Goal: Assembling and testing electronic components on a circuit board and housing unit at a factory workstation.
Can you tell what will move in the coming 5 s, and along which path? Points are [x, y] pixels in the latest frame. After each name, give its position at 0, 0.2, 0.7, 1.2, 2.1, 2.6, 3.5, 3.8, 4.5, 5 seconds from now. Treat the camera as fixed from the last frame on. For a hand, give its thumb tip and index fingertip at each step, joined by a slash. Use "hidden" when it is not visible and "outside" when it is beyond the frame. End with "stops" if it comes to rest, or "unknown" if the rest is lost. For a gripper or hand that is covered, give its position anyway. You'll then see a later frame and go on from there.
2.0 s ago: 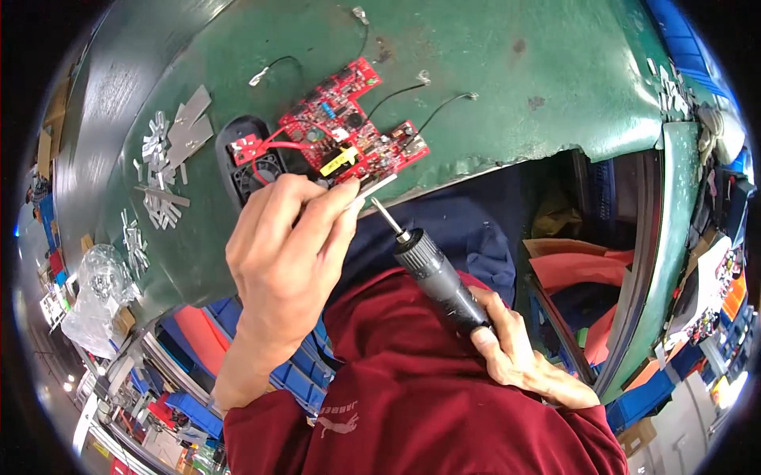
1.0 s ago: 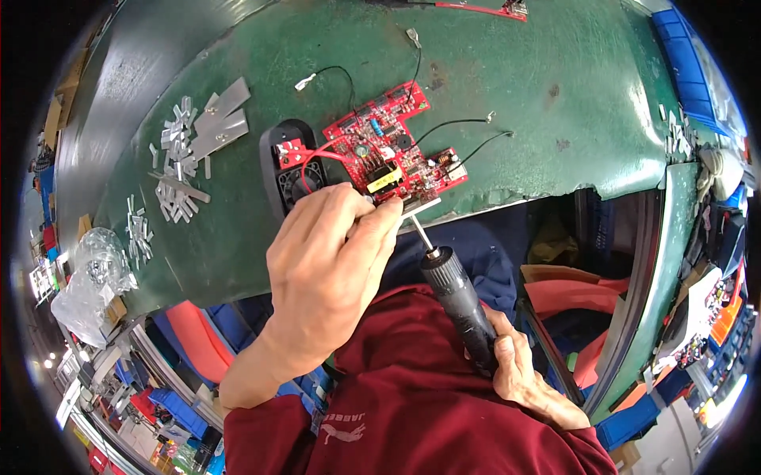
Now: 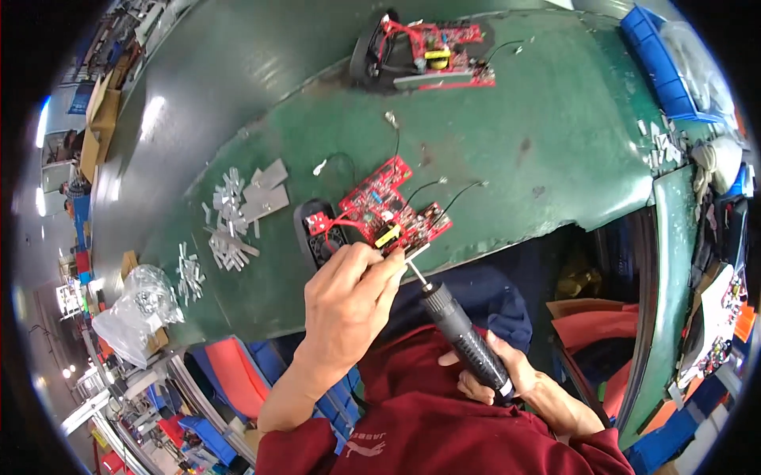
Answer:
black electric screwdriver: [464, 338] [482, 329] [574, 147] stops
red circuit board with black end cap: [376, 221] [368, 212] [433, 45] stops
red circuit board with black end cap: hidden hidden [718, 369] [718, 369] [718, 369] [716, 362] [713, 350] [713, 372] [375, 275] [408, 221]
left hand: [395, 271]/[396, 258] [374, 269]/[374, 257] [423, 89]/[426, 72] [419, 161]/[435, 145] [432, 171]/[438, 163] [417, 171]/[424, 158] [406, 172]/[412, 161] [421, 175]/[428, 164] [332, 225]/[307, 182] [407, 271]/[389, 166]
right hand: [493, 329]/[438, 363] [518, 336]/[487, 336] [576, 90]/[583, 81] outside unknown

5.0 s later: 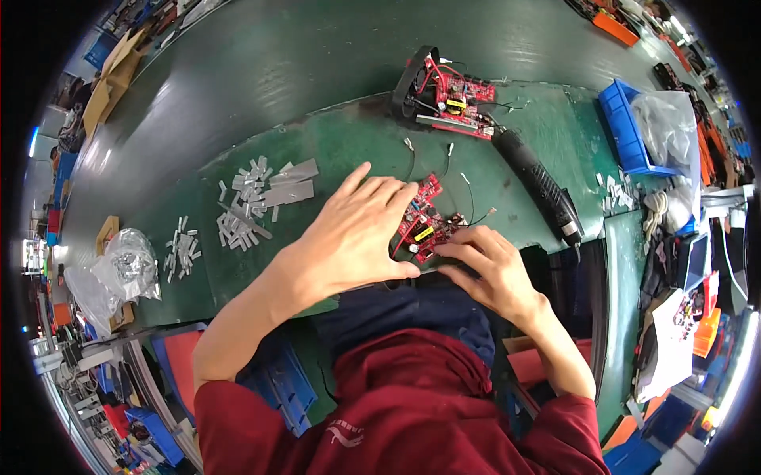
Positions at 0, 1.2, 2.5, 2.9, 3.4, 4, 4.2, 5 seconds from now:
red circuit board with black end cap: [419, 223] [394, 216] [410, 208] stops
flat grey metal plate: [289, 192] [293, 190] [424, 243] [408, 252] [424, 273] [409, 272] [403, 253] [348, 144]
left hand: [406, 266]/[408, 182] [290, 189]/[288, 163] [390, 237]/[397, 195] [380, 236]/[393, 206] [406, 266]/[422, 263] [388, 266]/[400, 272] [371, 251]/[376, 256] [353, 148]/[346, 137]
right hand: [445, 267]/[442, 248] [450, 248]/[447, 234] [444, 256]/[438, 216] [432, 256]/[426, 236] [441, 256]/[411, 239] [426, 266]/[399, 244] [438, 271]/[422, 249] outside

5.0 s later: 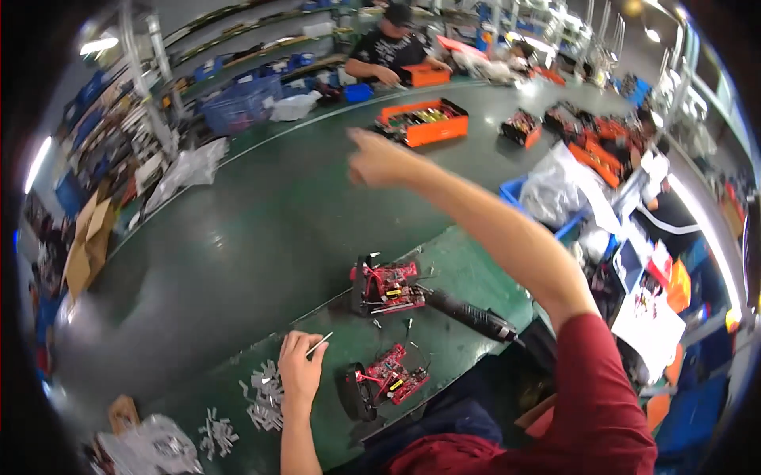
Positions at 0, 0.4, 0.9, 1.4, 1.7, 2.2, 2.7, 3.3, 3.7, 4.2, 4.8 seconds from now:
flat grey metal plate: [316, 346] [309, 357] [303, 363] [297, 426] [300, 427] hidden hidden hidden hidden hidden [309, 428]
orange housing with electronics: [422, 123] [422, 123] [422, 123] [422, 123] [422, 123] [422, 123] [422, 123] [422, 123] [351, 140] [356, 162] [475, 161]
left hand: [321, 348]/[314, 342] [312, 358]/[306, 353] [305, 365]/[301, 361] [297, 425]/[291, 428] [299, 428]/[293, 430] [306, 441]/[298, 436] [303, 442]/[298, 434] [304, 440]/[299, 430] [306, 438]/[301, 429] [302, 439]/[298, 429] [311, 424]/[304, 426]
right hand: [351, 157]/[350, 155] [412, 257]/[410, 256] [499, 238]/[496, 237] [530, 216]/[529, 216] [499, 203]/[500, 202] [424, 151]/[418, 140] [388, 140]/[376, 126] [394, 162]/[388, 154] [376, 152]/[374, 142] [376, 185]/[369, 178] [484, 185]/[487, 166]

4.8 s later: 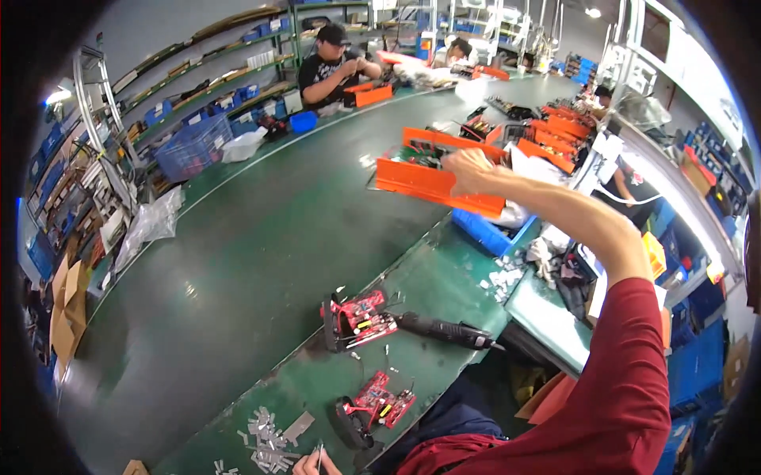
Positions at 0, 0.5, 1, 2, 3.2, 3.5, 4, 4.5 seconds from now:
black electric screwdriver: [446, 331] [446, 331] [446, 331] [446, 331] [448, 449] stops
flat grey metal plate: [320, 457] [353, 452] [391, 442] [396, 422] stops
orange housing with electronics: [442, 172] [498, 198] stops
left hand: [320, 453]/[314, 456] [316, 453]/[312, 456] [384, 447]/[386, 444] [395, 432]/[390, 420] stops
right hand: [455, 194]/[455, 175] [496, 213]/[495, 200] [456, 348]/[450, 342] [480, 332]/[479, 321] [478, 451]/[464, 455] stops

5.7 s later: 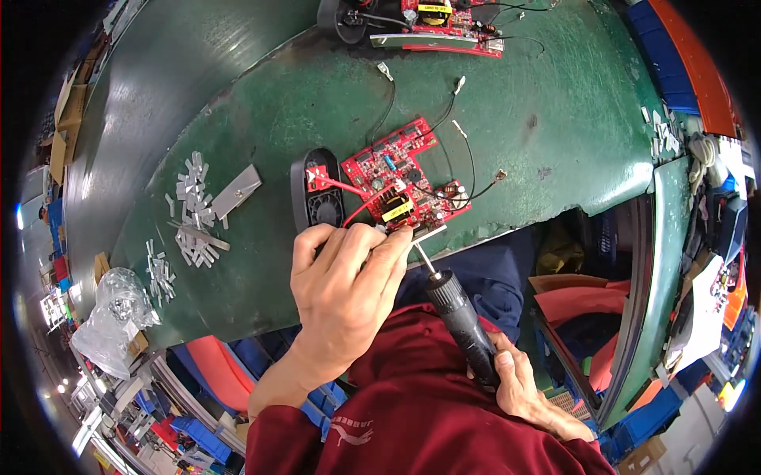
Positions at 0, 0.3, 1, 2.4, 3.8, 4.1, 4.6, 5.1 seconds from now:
black electric screwdriver: [461, 323] [463, 328] [518, 293] [606, 112] stops
red circuit board with black end cap: [388, 188] [389, 194] [400, 113] [453, 17] [454, 3] stops
flat grey metal plate: [417, 240] [419, 243] [437, 224] [455, 40] [450, 27] stops
red circuit board with black end cap: hidden hidden [732, 289] [732, 289] [618, 142] [375, 183] [368, 178] [352, 170]
left hand: [396, 253]/[402, 232] [404, 260]/[408, 244] [410, 247]/[432, 239] [442, 64]/[467, 51] [330, 254]/[295, 199] [362, 259]/[331, 181] [352, 236]/[340, 160] [336, 235]/[329, 178]
right hand: [497, 353]/[470, 339] [491, 340]/[465, 347] [536, 326]/[513, 318] [720, 285]/[719, 285] [571, 233]/[588, 229] [392, 246]/[391, 219] [392, 230]/[388, 202] [374, 221]/[377, 204]

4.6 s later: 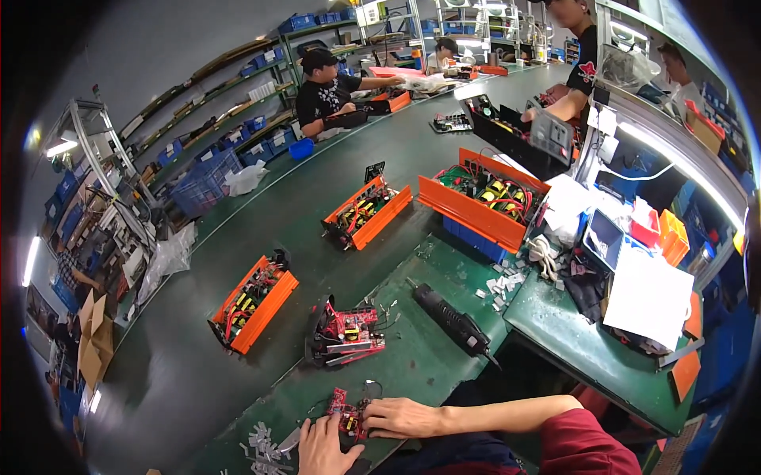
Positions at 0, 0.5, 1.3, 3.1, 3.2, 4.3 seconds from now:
red circuit board with black end cap: [348, 418] [341, 417] [374, 408] hidden hidden [350, 416]
black housing with green circuit board: [521, 133] [521, 133] [548, 167] [407, 383] [407, 383] [405, 362]
left hand: [355, 447]/[334, 414] [347, 449]/[333, 424] [374, 410]/[373, 391] [293, 417]/[290, 399] [293, 411]/[288, 398] [321, 376]/[318, 372]
right hand: [373, 438]/[364, 426] [362, 436]/[361, 430] [566, 226]/[558, 216] [490, 353]/[483, 346] [488, 353]/[481, 347] [472, 340]/[469, 348]

